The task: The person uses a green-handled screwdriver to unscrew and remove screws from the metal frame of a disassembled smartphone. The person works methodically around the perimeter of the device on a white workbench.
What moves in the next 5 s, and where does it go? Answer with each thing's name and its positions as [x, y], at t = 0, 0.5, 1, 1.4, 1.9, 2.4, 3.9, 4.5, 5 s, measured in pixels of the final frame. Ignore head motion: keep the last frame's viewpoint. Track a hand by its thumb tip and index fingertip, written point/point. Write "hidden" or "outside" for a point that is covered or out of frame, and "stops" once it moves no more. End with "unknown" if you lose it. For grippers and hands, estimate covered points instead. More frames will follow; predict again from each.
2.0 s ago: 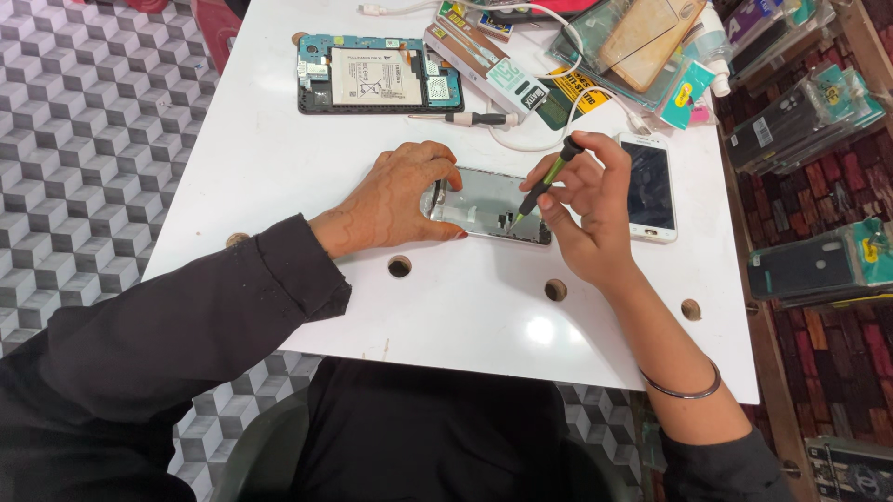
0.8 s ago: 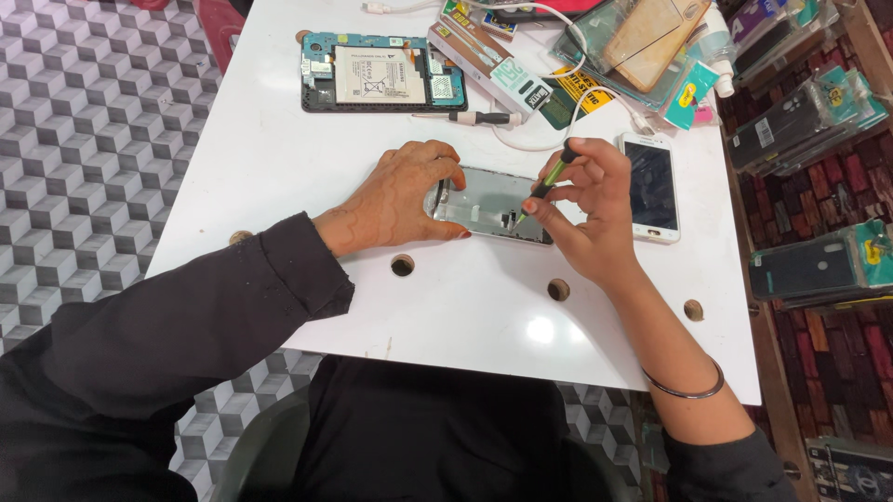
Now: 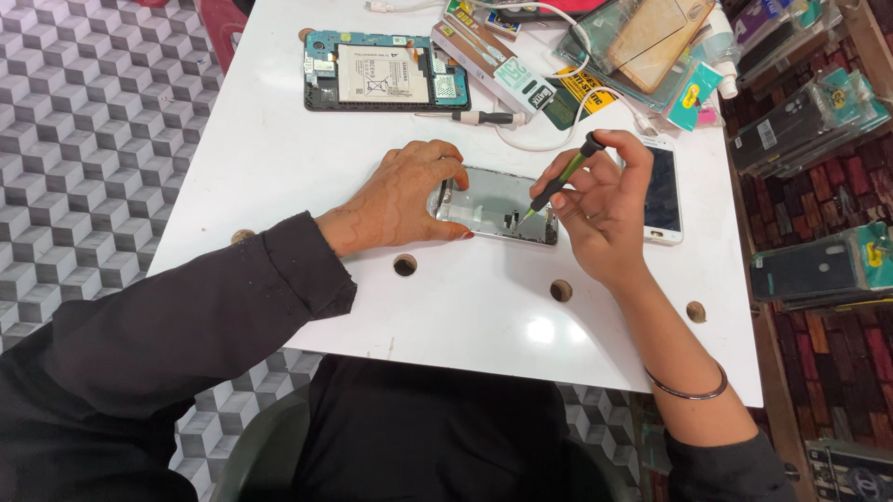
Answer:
green and black screwdriver: [561, 179] [586, 164] [598, 164] [594, 165] [562, 176] [546, 186] [534, 193] stops
silver smartphone metal frame: [493, 205] [493, 206] [488, 197] [491, 189] [485, 184] [483, 201] [487, 201] [488, 203] [488, 209]
left hand: [464, 239]/[460, 192] [465, 244]/[461, 191] [471, 228]/[464, 160] [472, 205]/[475, 162] [466, 220]/[472, 148] [460, 254]/[476, 159] [460, 252]/[477, 158] [457, 254]/[471, 208] [453, 255]/[467, 214]
right hand: [556, 194]/[597, 136] [575, 185]/[625, 134] [591, 184]/[643, 138] [584, 182]/[633, 142] [545, 195]/[601, 143] [529, 207]/[579, 156] [515, 218]/[559, 166] stops

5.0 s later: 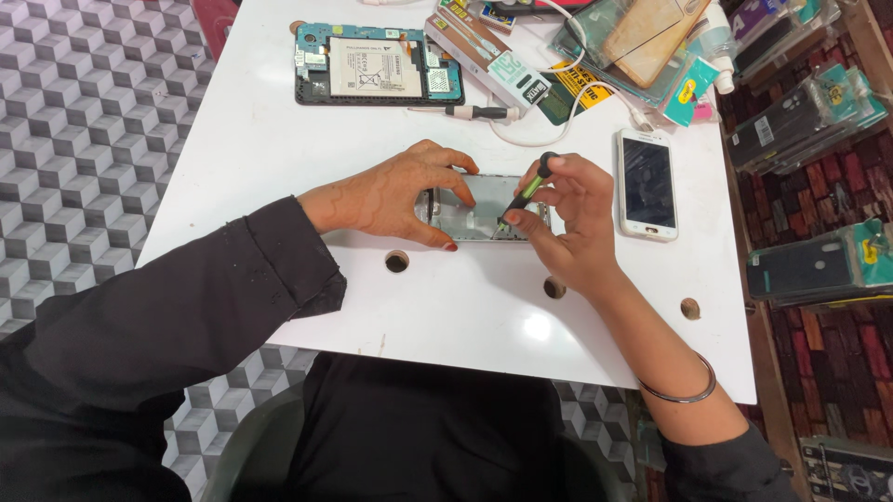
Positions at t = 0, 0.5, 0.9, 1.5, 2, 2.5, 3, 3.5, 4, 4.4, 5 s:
right hand: [513, 214]/[554, 162] [513, 212]/[553, 163] [509, 218]/[549, 168] [502, 216]/[540, 164] [523, 213]/[552, 155] [521, 213]/[550, 158] [523, 216]/[552, 158] [524, 216]/[552, 158] [520, 215]/[552, 161] [521, 217]/[552, 161] [511, 230]/[548, 180]

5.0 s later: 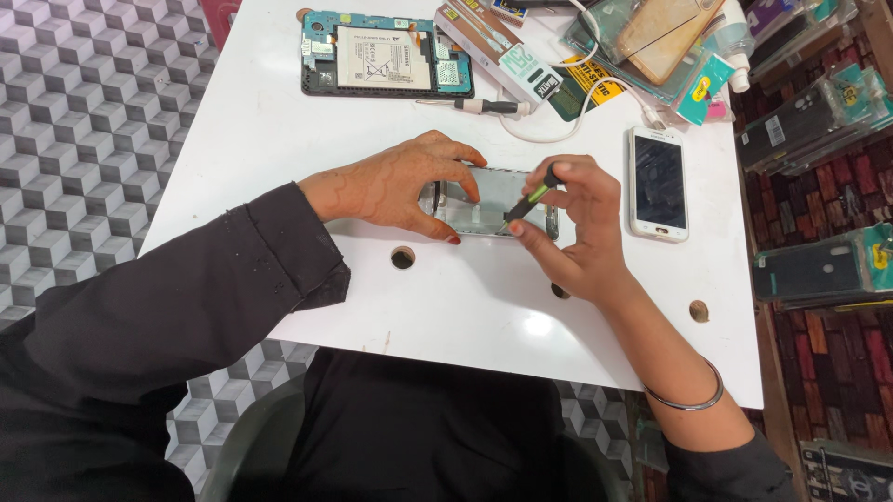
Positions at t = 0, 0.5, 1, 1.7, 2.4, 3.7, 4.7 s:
green and black screwdriver: [533, 197] [538, 195] [539, 190] [540, 187] [564, 185] [574, 190] [598, 177]
silver smartphone metal frame: [487, 201] [488, 202] [487, 198] [491, 201] [484, 193] [489, 139] [473, 194]
left hand: [450, 244]/[469, 205] [450, 244]/[469, 205] [455, 240]/[479, 225] [458, 244]/[485, 236] [459, 237]/[470, 168] [453, 147]/[464, 139] [460, 183]/[451, 159]
right hand: [523, 226]/[563, 177] [525, 208]/[573, 157] [533, 210]/[575, 156] [539, 208]/[572, 150] [550, 202]/[604, 153] [558, 202]/[612, 159] [581, 179]/[621, 141]

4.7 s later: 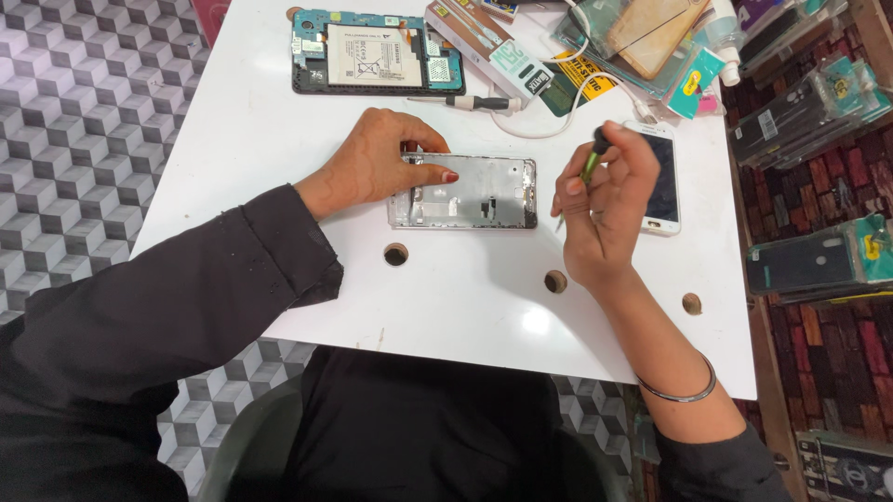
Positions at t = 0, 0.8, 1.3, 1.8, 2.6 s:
green and black screwdriver: [586, 173] [601, 161] [736, 169] [710, 153] [673, 131]
left hand: [450, 181]/[440, 157] [408, 126]/[397, 117] [389, 122]/[406, 112] [571, 166]/[564, 152] [553, 149]/[542, 132]
right hand: [569, 175]/[607, 136] [589, 151]/[597, 139] [732, 148]/[756, 130] [652, 137]/[654, 113] [667, 123]/[680, 101]

